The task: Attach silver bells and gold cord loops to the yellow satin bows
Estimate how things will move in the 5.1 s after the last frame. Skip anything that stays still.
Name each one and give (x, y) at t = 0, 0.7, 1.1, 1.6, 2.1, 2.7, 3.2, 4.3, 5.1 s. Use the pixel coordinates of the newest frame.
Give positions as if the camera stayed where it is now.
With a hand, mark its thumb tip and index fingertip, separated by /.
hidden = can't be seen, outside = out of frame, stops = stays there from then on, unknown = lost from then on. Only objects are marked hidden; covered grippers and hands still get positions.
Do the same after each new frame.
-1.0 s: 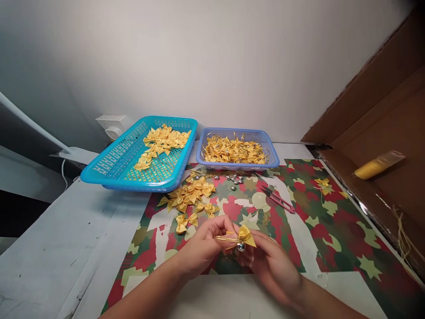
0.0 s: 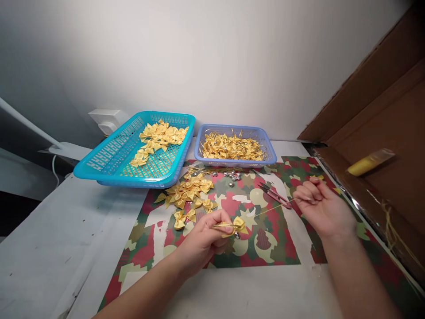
yellow satin bow with silver bell and gold cord loop: (238, 227) (238, 230) (240, 234) (243, 236) (242, 237) (240, 227) (240, 229) (241, 231) (241, 233)
needle with yellow thread: (282, 205) (258, 226) hidden hidden hidden (255, 228) (249, 233) hidden hidden
left hand: (236, 228)/(222, 234) (238, 232)/(228, 244) (238, 236)/(228, 250) (244, 238)/(233, 251) (243, 243)/(232, 255) (237, 223)/(224, 235) (239, 225)/(225, 236) (241, 228)/(227, 238) (242, 231)/(227, 238)
right hand: (313, 181)/(320, 184) (265, 220)/(257, 218) (256, 240)/(251, 249) (253, 242)/(277, 250) (252, 236)/(265, 242) (272, 228)/(276, 245) (251, 233)/(249, 251) (250, 234)/(250, 245) (250, 236)/(248, 247)

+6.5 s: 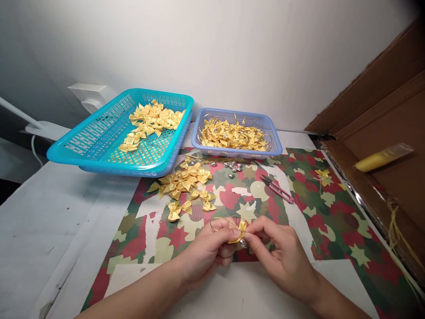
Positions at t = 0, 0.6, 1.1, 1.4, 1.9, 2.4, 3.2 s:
yellow satin bow with silver bell and gold cord loop: (240, 231) (240, 232) (241, 232) (239, 228) (236, 227) (237, 224) (233, 218)
needle with yellow thread: hidden hidden hidden hidden (242, 229) (245, 227) (253, 240)
left hand: (243, 230)/(226, 237) (241, 231)/(227, 236) (243, 231)/(230, 239) (240, 225)/(225, 237) (238, 225)/(225, 234) (232, 230)/(226, 241) (233, 220)/(227, 232)
right hand: (249, 233)/(246, 244) (250, 234)/(246, 243) (249, 233)/(248, 242) (246, 234)/(245, 245) (249, 231)/(246, 236) (252, 230)/(247, 228) (268, 249)/(258, 256)

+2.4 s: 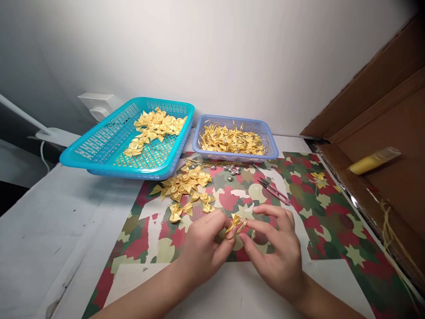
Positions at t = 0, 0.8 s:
needle with yellow thread: (242, 226) (250, 237)
left hand: (231, 229)/(225, 240) (231, 219)/(226, 230)
right hand: (249, 229)/(245, 227) (263, 245)/(254, 251)

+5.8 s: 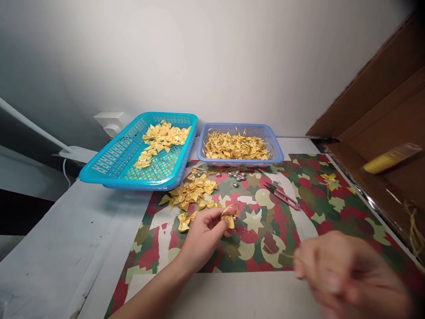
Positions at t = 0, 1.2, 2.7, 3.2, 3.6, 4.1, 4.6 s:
yellow satin bow with silver bell and gold cord loop: (229, 221) (242, 229) (240, 230) (241, 230) (241, 228) (242, 225) (241, 223)
left hand: (231, 221)/(238, 214) (239, 227)/(244, 226) (239, 233)/(242, 228) (237, 230)/(243, 229) (236, 230)/(241, 227) stops
right hand: (338, 288)/(315, 287) (251, 237)/(249, 248) (250, 239)/(247, 250) (249, 237)/(247, 249) (249, 236)/(245, 247) (245, 233)/(244, 242) (243, 230)/(244, 241)

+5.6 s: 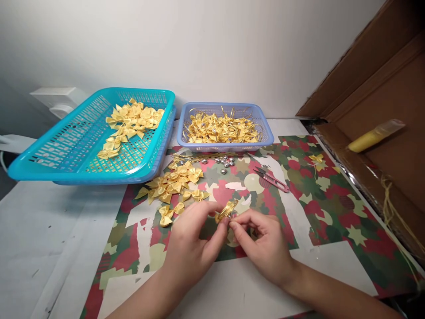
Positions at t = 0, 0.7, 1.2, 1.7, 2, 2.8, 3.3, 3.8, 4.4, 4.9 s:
left hand: (222, 218)/(223, 216) (220, 217)/(224, 219) (223, 218)/(224, 218) (223, 220)/(224, 220) (225, 218)/(225, 220) (219, 215)/(221, 223) (225, 215)/(222, 221) (226, 217)/(223, 220) (232, 214)/(225, 221) (234, 217)/(222, 226)

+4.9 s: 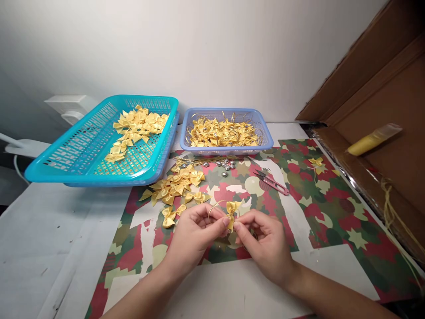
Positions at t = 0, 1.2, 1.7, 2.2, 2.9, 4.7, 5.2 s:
yellow satin bow with silver bell and gold cord loop: (232, 214) (229, 219) (229, 220) (228, 217) (228, 217) (224, 220) (225, 225)
needle with yellow thread: hidden (235, 222) (235, 223) (232, 220) (225, 225) hidden hidden
left hand: (234, 218)/(223, 227) (233, 225)/(218, 221) (233, 223)/(214, 219) (228, 220)/(208, 219) (224, 224)/(205, 233) (220, 225)/(202, 220) (220, 230)/(204, 219)
right hand: (236, 225)/(236, 234) (235, 227)/(233, 236) (236, 227)/(233, 234) (237, 222)/(232, 224) (235, 221)/(228, 224) unknown

